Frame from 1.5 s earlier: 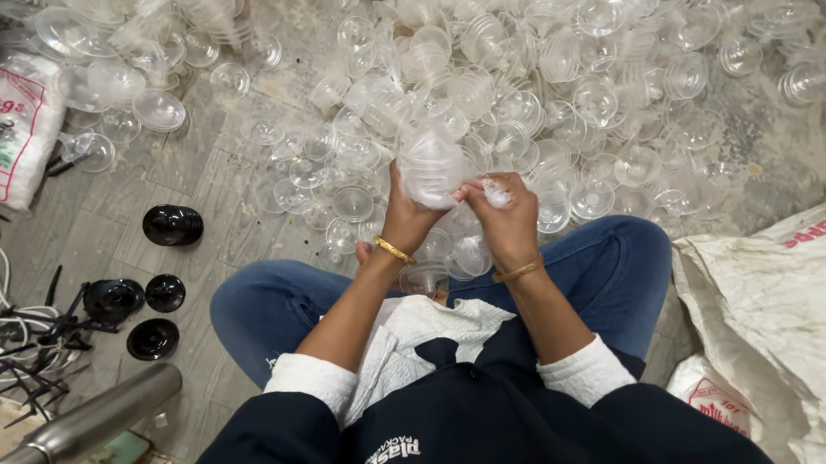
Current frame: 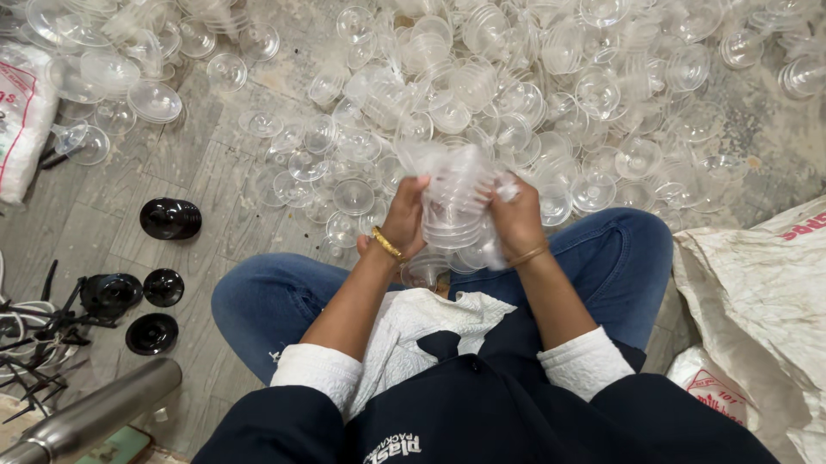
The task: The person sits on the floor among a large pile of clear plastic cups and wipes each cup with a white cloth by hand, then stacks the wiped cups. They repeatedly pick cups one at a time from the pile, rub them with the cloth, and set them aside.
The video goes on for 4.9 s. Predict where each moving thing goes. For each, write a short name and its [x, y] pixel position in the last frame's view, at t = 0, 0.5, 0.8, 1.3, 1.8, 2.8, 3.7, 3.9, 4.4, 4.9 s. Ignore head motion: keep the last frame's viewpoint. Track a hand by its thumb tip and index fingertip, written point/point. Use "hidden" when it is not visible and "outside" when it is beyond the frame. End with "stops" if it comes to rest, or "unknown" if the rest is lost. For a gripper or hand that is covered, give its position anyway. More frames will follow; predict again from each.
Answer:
crumpled white plastic wrap: [506, 192] [535, 184] [487, 200] [559, 174] [459, 219] [502, 201] [476, 189] [490, 182] [490, 182] [518, 195]
stack of clear plastic cups: [454, 206] [489, 235] [465, 243] hidden hidden hidden hidden hidden hidden hidden
stack of clear plastic cups: hidden hidden hidden [377, 56] [439, 193] [439, 213] [437, 191] [447, 206] [446, 198] [423, 237]
left hand: [427, 178]/[456, 173] [451, 187]/[456, 187] [462, 171]/[467, 164] [377, 92]/[382, 90] [423, 189]/[418, 187] [420, 204]/[423, 171] [442, 214]/[431, 180] [438, 205]/[432, 173] [433, 198]/[439, 167] [378, 156]/[379, 136]
right hand: [487, 185]/[485, 175] [511, 176]/[508, 177] [476, 223]/[482, 193] [536, 178]/[545, 166] [438, 223]/[443, 203] [492, 192]/[498, 177] [463, 194]/[481, 184] [472, 186]/[475, 171] [474, 186]/[475, 166] [534, 158]/[525, 153]

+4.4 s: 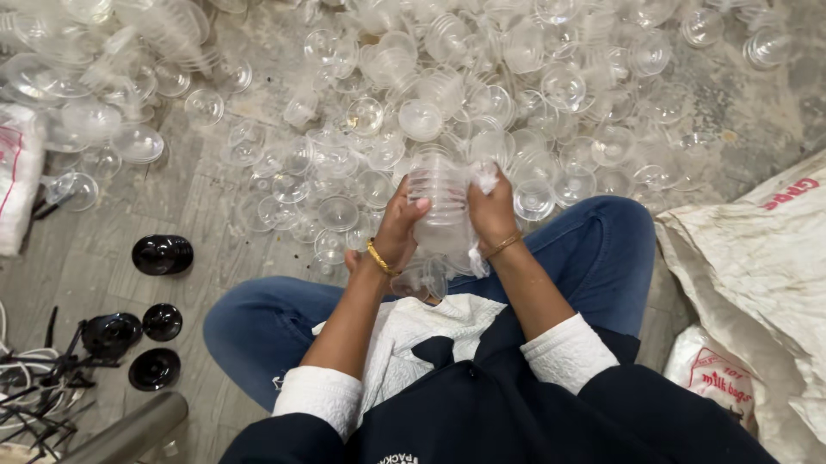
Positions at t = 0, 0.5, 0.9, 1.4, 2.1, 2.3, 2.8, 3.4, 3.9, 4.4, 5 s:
crumpled white plastic wrap: [484, 178] [515, 187] [456, 197] [512, 196] [502, 203] [489, 194] [465, 187] [497, 159] [498, 177] [480, 171] [487, 169]
stack of clear plastic cups: [440, 200] [422, 241] hidden hidden hidden hidden hidden hidden hidden hidden hidden
stack of clear plastic cups: hidden hidden hidden hidden [373, 65] [401, 142] [423, 166] [441, 192] [453, 204] [443, 220] [449, 227]
left hand: [423, 202]/[429, 169] [366, 165]/[366, 145] [449, 202]/[453, 186] [388, 79]/[380, 76] [381, 90]/[367, 43] [393, 168]/[378, 106] [439, 197]/[399, 127] [431, 194]/[426, 151] [438, 187]/[438, 155] [432, 184]/[451, 179] [455, 215]/[457, 192]
right hand: [469, 183]/[467, 164] [527, 148]/[517, 144] [458, 190]/[463, 161] [491, 181]/[494, 189] [485, 193]/[470, 181] [467, 176]/[461, 155] [439, 187]/[457, 170] [478, 156]/[486, 151] [488, 148]/[490, 139] [458, 164]/[464, 156] [468, 164]/[478, 164]

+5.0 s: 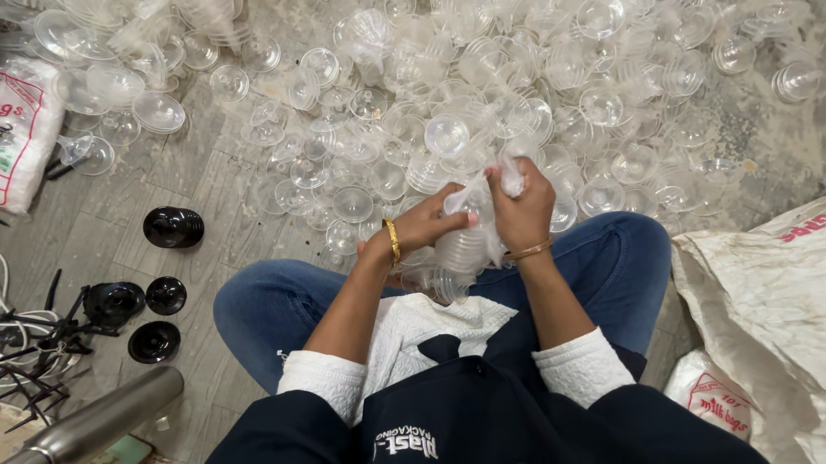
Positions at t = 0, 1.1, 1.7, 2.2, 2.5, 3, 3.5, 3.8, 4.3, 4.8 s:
crumpled white plastic wrap: [508, 178] [514, 152] [536, 186] [535, 258] [517, 252] [522, 242] [539, 247] [569, 212] [592, 248] [593, 241]
stack of clear plastic cups: [465, 232] [471, 253] [472, 252] [475, 236] [473, 223] [471, 208] [494, 229] [205, 169] hidden hidden
left hand: [473, 221]/[474, 198] [431, 163]/[439, 143] [484, 255]/[489, 195] [481, 261]/[481, 212] [486, 248]/[487, 198] [478, 236]/[474, 184] [515, 259]/[522, 176] [224, 199]/[188, 142] [297, 128]/[295, 84] [404, 81]/[382, 40]
right hand: [489, 171]/[499, 172] [506, 129]/[506, 113] [527, 165]/[539, 163] [514, 254]/[521, 222] [486, 260]/[510, 202] [505, 227]/[509, 213] [518, 222]/[515, 207] [558, 192]/[561, 183] [549, 255]/[576, 234] [570, 225]/[584, 215]

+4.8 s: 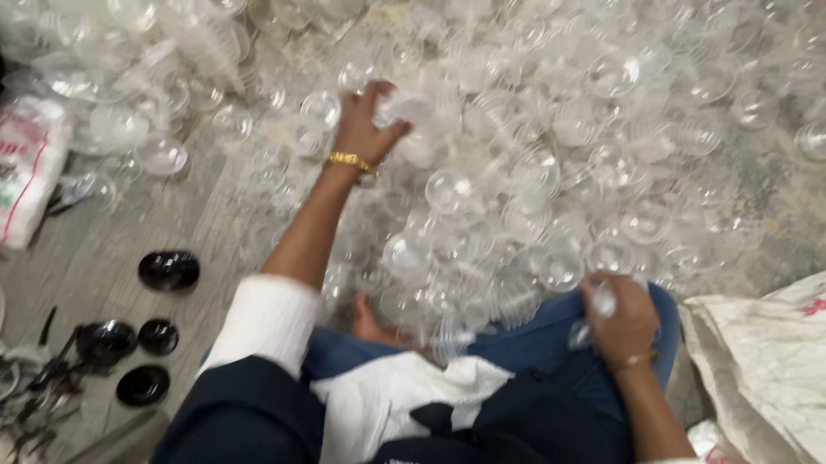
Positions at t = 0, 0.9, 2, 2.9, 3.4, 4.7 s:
crumpled white plastic wrap: [600, 302] [494, 242] [514, 292] [581, 255] [542, 253] [553, 270]
stack of clear plastic cups: [404, 112] [442, 221] [443, 238] hidden hidden hidden
stack of clear plastic cups: hidden hidden hidden [404, 84] [429, 178] [475, 229]
left hand: [410, 125]/[390, 85] [460, 249]/[434, 215] [398, 204]/[442, 202] [414, 92]/[386, 77] [448, 206]/[404, 137] [415, 212]/[423, 191]
right hand: [576, 283]/[592, 273] [477, 237]/[493, 229] [504, 249]/[496, 239] [588, 226]/[588, 226] [520, 254]/[527, 225] [567, 219]/[552, 216]

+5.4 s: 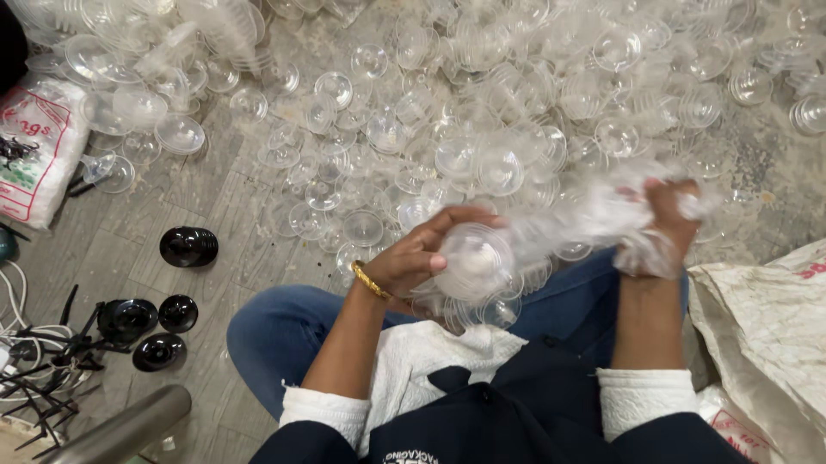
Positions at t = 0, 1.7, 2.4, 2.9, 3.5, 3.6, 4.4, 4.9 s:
crumpled white plastic wrap: [626, 213] [590, 263] [599, 215] [557, 234] [549, 263] [544, 279] [532, 237] [555, 221]
stack of clear plastic cups: hidden hidden [441, 211] [464, 223] [475, 232] [460, 215] [489, 257] [503, 265]
right hand: [650, 185]/[667, 191] [608, 244]/[618, 254] [606, 200]/[621, 208] [524, 235]/[525, 216] [515, 268]/[526, 261] [517, 284]/[531, 276] [508, 236]/[511, 220] [527, 216]/[538, 218]

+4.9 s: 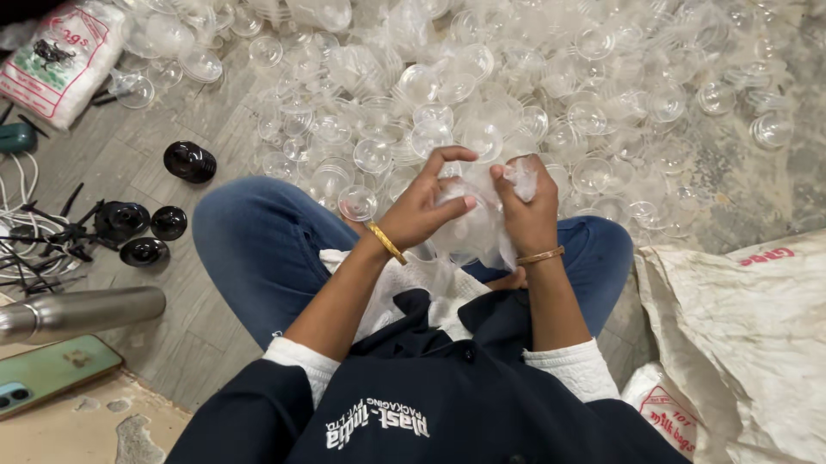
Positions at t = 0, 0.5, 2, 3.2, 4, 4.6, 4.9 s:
crumpled white plastic wrap: [519, 179] [499, 230] [510, 204] [483, 205] [454, 198] [521, 214] [545, 247]
stack of clear plastic cups: [467, 213] [455, 232] [446, 202] [444, 207] hidden hidden hidden
left hand: [469, 205]/[471, 165] [460, 210]/[465, 163] [428, 160]/[430, 153] [415, 142]/[422, 151] [438, 177]/[451, 168] [464, 100]/[476, 91] [446, 97]/[460, 56]
right hand: [494, 171]/[504, 177] [500, 175]/[496, 175] [512, 157]/[524, 168] [497, 175]/[500, 174] [454, 200]/[464, 172] [531, 182]/[534, 188] [587, 212]/[568, 219]

